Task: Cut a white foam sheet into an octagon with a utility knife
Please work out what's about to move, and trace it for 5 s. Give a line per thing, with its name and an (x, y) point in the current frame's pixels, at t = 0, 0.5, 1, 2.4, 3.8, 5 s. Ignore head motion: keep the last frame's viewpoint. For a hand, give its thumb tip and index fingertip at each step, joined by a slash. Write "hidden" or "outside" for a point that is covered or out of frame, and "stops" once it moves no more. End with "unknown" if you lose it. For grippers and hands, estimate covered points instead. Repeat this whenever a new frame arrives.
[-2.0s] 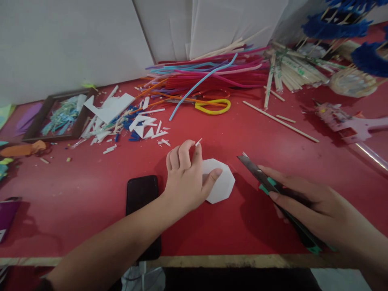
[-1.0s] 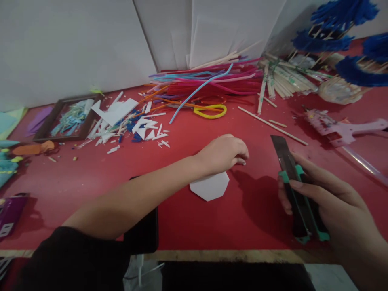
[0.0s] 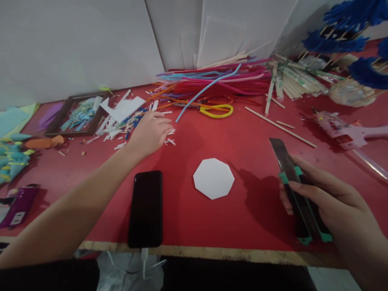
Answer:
white foam octagon: (213, 179) (213, 179) (220, 180) (221, 182) stops
black and green utility knife: (298, 195) (298, 196) (292, 198) (270, 200) (270, 201) (269, 207)
small white foam sliver: (172, 132) (180, 124) stops
left hand: (169, 129)/(175, 132) (206, 154)/(199, 143) (221, 201)/(238, 192) (234, 207)/(231, 177) (232, 207)/(231, 177) (228, 203)/(230, 181)
right hand: (284, 178)/(279, 154) (283, 178)/(278, 155) (275, 182)/(268, 158) (265, 194)/(241, 175) (264, 195)/(242, 176) (264, 199)/(241, 180)

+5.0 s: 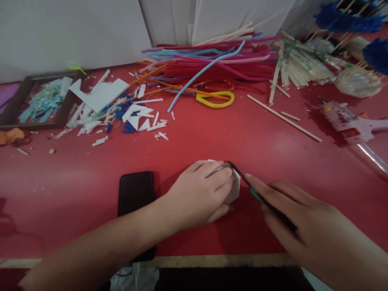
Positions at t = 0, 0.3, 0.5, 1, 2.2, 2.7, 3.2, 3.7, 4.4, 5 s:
black and green utility knife: (273, 209) (273, 204) (272, 206) (292, 233) (310, 208) (291, 202) (277, 207) (276, 209) (275, 210) (272, 211)
small white foam sliver: hidden hidden hidden (237, 170) (265, 161) (246, 159) stops
left hand: (227, 204)/(230, 180) (227, 205)/(231, 181) (227, 205)/(230, 179) (234, 207)/(235, 172) (225, 199)/(229, 185) (225, 199)/(229, 172) (227, 205)/(231, 179) (231, 208)/(230, 177) (231, 211)/(228, 178) (228, 213)/(228, 179)
right hand: (268, 201)/(241, 179) (265, 196)/(238, 177) (266, 199)/(238, 177) (286, 222)/(255, 196) (298, 202)/(277, 178) (278, 195)/(259, 174) (268, 198)/(244, 176) (267, 200)/(241, 176) (268, 202)/(242, 179) (266, 203)/(240, 181)

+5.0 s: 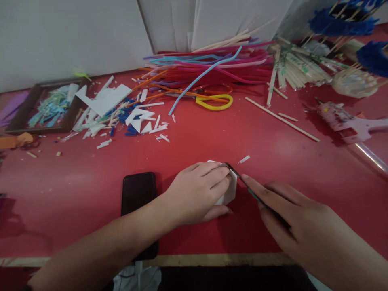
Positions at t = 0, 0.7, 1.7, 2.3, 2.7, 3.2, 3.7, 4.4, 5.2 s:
white foam octagon: (218, 183) (218, 183) (219, 182) (219, 183) (217, 185) (229, 181) (226, 166) (220, 161) (222, 157)
black and green utility knife: (272, 210) (272, 209) (270, 205) (289, 237) (292, 219) (297, 167) (296, 162) stops
left hand: (229, 213)/(228, 179) (228, 210)/(229, 181) (227, 209)/(229, 183) (232, 212)/(233, 178) (232, 212)/(229, 171) (236, 205)/(241, 159) (239, 200)/(205, 137) (217, 160)/(203, 154) (212, 155)/(213, 146)
right hand: (266, 202)/(241, 181) (265, 201)/(240, 180) (263, 197)/(236, 177) (281, 225)/(251, 197) (283, 213)/(260, 180) (284, 158)/(276, 146) (243, 153)/(240, 152) (245, 161)/(240, 159) (250, 156)/(249, 159)

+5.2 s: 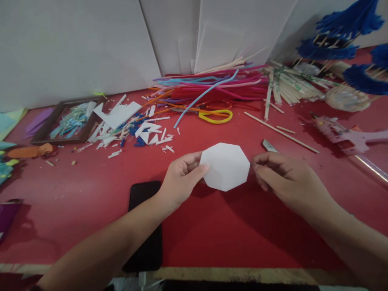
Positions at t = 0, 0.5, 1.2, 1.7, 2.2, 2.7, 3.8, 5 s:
white foam octagon: (224, 167) (219, 177) (218, 191) (216, 182) (222, 192) stops
black and green utility knife: (297, 172) (297, 172) (300, 178) (302, 182) (276, 210) (273, 210) stops
small white foam sliver: hidden (247, 173) (186, 132) stops
left hand: (214, 165)/(216, 156) (211, 167)/(210, 152) (214, 180)/(220, 172) (225, 202)/(226, 180) (237, 221)/(237, 191) (238, 221)/(235, 186) (239, 218)/(234, 186) (234, 215)/(234, 188)
right hand: (251, 166)/(251, 169) (256, 169)/(247, 172) (201, 129)/(189, 126) (289, 188)/(301, 177) (264, 214)/(248, 190) (264, 212)/(243, 193) (268, 211)/(245, 192) (269, 212)/(244, 191)

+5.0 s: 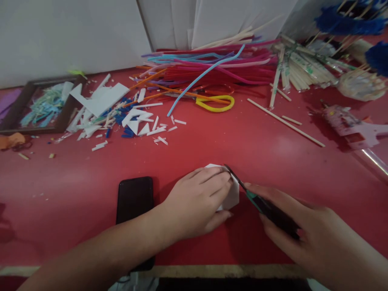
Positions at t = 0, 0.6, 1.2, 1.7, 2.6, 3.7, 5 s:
white foam octagon: (219, 188) (220, 188) (220, 188) (220, 187) (220, 185) (223, 179) (223, 147)
black and green utility knife: (272, 212) (276, 217) (277, 219) (293, 243) hidden hidden (320, 172)
small white foam sliver: hidden hidden hidden (241, 176) (241, 176) (170, 98) hidden
left hand: (231, 212)/(232, 184) (232, 214)/(232, 186) (234, 215)/(232, 186) (236, 216)/(235, 183) (224, 220)/(215, 169) (226, 210)/(216, 157) (208, 151)/(204, 146)
right hand: (267, 210)/(242, 188) (270, 211)/(243, 186) (270, 214)/(245, 193) (289, 238)/(259, 212) unknown

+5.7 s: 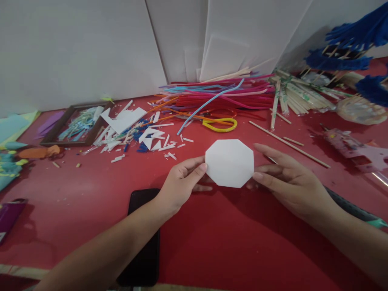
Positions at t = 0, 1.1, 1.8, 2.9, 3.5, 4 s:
white foam octagon: (230, 163) (236, 167) (228, 169) (230, 168) (227, 175) (230, 189)
left hand: (211, 164)/(214, 157) (226, 192)/(213, 148) (203, 163)/(207, 153) (218, 179)/(202, 149) (211, 171)/(209, 157) (227, 193)/(215, 169)
right hand: (252, 171)/(246, 148) (262, 177)/(256, 151) (248, 184)/(252, 186) (252, 183)/(246, 168) (247, 183)/(240, 181) (254, 178)/(246, 173)

